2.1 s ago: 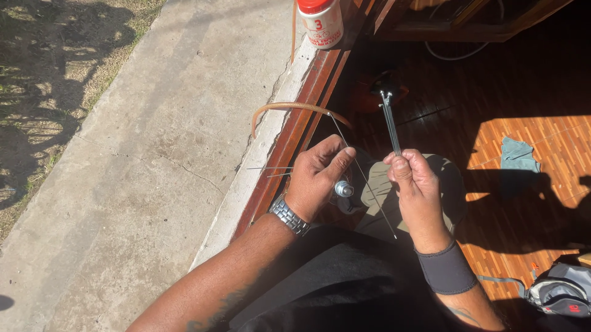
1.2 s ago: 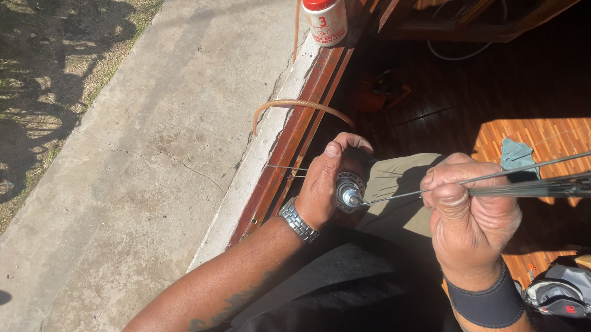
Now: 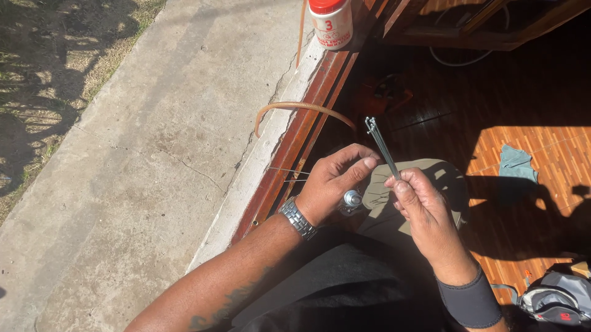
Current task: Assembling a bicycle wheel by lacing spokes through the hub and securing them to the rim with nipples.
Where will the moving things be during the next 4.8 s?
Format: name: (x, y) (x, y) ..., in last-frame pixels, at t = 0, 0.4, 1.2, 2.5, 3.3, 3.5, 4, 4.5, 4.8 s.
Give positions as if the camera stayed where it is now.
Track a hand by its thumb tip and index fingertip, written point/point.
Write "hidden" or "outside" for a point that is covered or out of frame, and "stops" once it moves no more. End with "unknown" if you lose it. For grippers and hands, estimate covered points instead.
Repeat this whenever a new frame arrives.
silver bicycle hub: (350, 201) (354, 204) (357, 205) (364, 210) (360, 206) (354, 201) (369, 209) (358, 193) (356, 191)
bundle of metal spokes: (385, 153) (371, 161) (378, 160) (556, 228) (382, 204) (425, 172) (355, 135) (360, 134) (353, 135)
single metal spoke: hidden hidden (365, 158) (500, 214) (407, 196) hidden hidden hidden hidden
left hand: (375, 159)/(377, 166) (370, 163)/(368, 182) (371, 161)/(363, 186) (371, 173)/(384, 178) (368, 167)/(374, 164) (360, 160)/(368, 156) (384, 162)/(394, 157) (353, 159)/(376, 154) (357, 149)/(369, 162)
right hand: (403, 181)/(388, 186) (385, 189)/(375, 198) (385, 188)/(384, 195) (495, 219)/(490, 206) (378, 208)/(380, 195) (404, 185)/(408, 158) (367, 184)/(370, 194) (369, 177)/(367, 181) (369, 172)/(361, 169)

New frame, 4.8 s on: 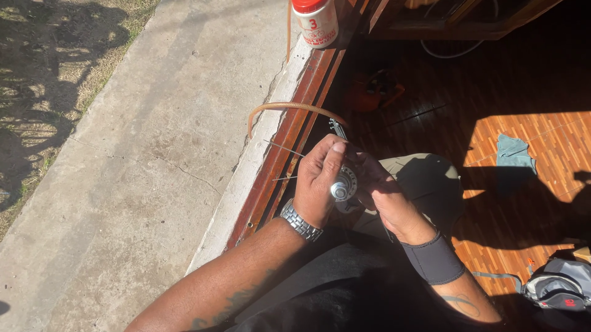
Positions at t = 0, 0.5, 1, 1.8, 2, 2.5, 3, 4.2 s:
silver bicycle hub: (344, 186) (343, 199) (341, 196) (340, 193) (341, 193) (338, 192) (340, 201) (340, 203)
bundle of metal spokes: (339, 131) (361, 153) (354, 158) (356, 155) (357, 156) (363, 164) (533, 194) (382, 211)
single metal spoke: hidden hidden hidden (343, 152) (344, 153) (364, 189) (469, 194) (402, 183)
left hand: (340, 145)/(353, 157) (358, 159)/(362, 169) (352, 157)/(352, 169) (346, 154)/(346, 172) (347, 154)/(346, 173) (348, 152)/(346, 173) (346, 162)/(358, 170) (346, 161)/(356, 168)
right hand: (356, 167)/(349, 165) (378, 174)/(370, 179) (370, 184)/(366, 188) (367, 181)/(364, 186) (368, 180)/(365, 185) (367, 184)/(365, 187) (486, 189)/(477, 185) (361, 204)/(370, 194)

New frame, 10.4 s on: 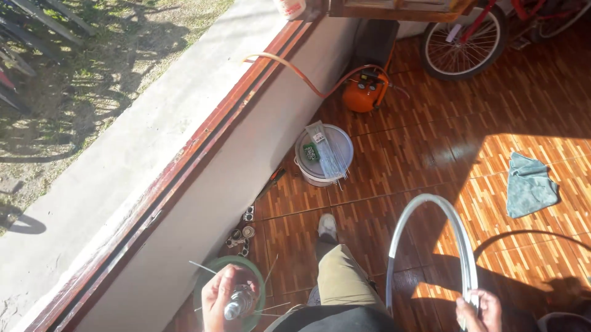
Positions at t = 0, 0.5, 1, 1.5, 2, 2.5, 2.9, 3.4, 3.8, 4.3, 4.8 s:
silver bicycle hub: (239, 302) (230, 160) (226, 77) (194, 47) outside (259, 11) outside outside (400, 1) (416, 29) (409, 49)
silver bicycle rim: (431, 267) (377, 119) (343, 97) (307, 120) (305, 115) (314, 107) (332, 105) (332, 101) (378, 38) stops
left hand: (231, 272)/(249, 279) (219, 139)/(240, 150) (227, 57)/(243, 77) (200, 28)/(211, 47) outside outside outside outside outside outside/(438, 22) (422, 12)/(432, 33)
right hand: (460, 293)/(471, 279) (401, 133)/(410, 122) (345, 119)/(355, 112) (310, 148)/(323, 141) (303, 138)/(320, 133) (302, 127)/(319, 119) (309, 128)/(326, 124) (319, 136)/(333, 130) (378, 90)/(389, 81) (387, 97)/(387, 100) (395, 91)/(400, 90)

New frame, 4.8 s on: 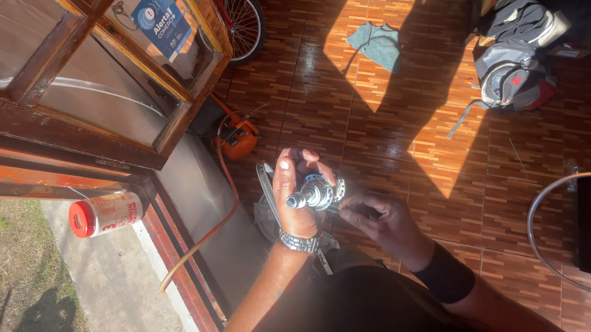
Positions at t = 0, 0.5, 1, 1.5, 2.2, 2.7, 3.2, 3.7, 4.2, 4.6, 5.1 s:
silver bicycle hub: (317, 193) (318, 190) (329, 191) (341, 193) (377, 207) (392, 202) (414, 200) (399, 174) (409, 201) (412, 247) (392, 297)
single metal spoke: (346, 208) (399, 165) (426, 123) (400, 142) (432, 166) (434, 156) (455, 137) (425, 115) (423, 147) (425, 197) (412, 252)
silver bicycle rim: (288, 219) (288, 219) (288, 219) (288, 219) (277, 224) (274, 258) (310, 309) outside outside outside outside
left hand: (282, 161)/(308, 158) (276, 160)/(301, 160) (288, 162)/(312, 163) (312, 181)/(321, 174) (279, 200)/(281, 195) (301, 250)/(300, 224) (319, 264)/(323, 260) outside outside outside outside
right hand: (344, 213)/(343, 207) (381, 177)/(379, 166) (396, 148)/(399, 126) (373, 164)/(368, 160) (418, 178)/(416, 172) (429, 163)/(426, 163) (449, 152)/(446, 149) (422, 129)/(416, 126) (423, 157)/(415, 155) (428, 201)/(420, 197) (417, 259)/(410, 255)

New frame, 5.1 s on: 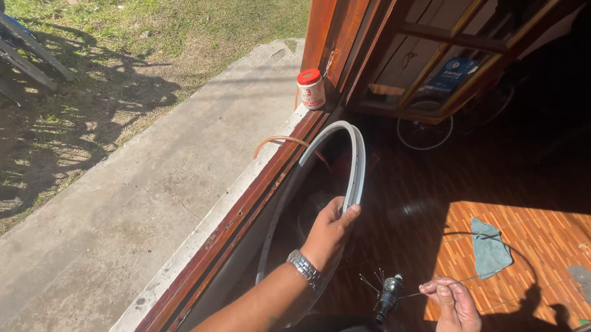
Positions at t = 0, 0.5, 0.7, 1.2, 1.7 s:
silver bicycle hub: (389, 297) (379, 281) (357, 255) (301, 263) hidden
single metal spoke: (443, 286) (427, 261) (386, 233) hidden hidden
silver bicycle rim: (310, 226) (324, 175) (315, 193) (306, 212) (305, 220)
left hand: (356, 215)/(357, 216) (311, 264)/(320, 250) (301, 271)/(311, 259) (282, 292)/(292, 280) (281, 298)/(292, 286)
right hand: (441, 294)/(438, 287) (414, 273)/(416, 267) (378, 246)/(376, 237) (321, 249)/(318, 239) (320, 253)/(318, 237)

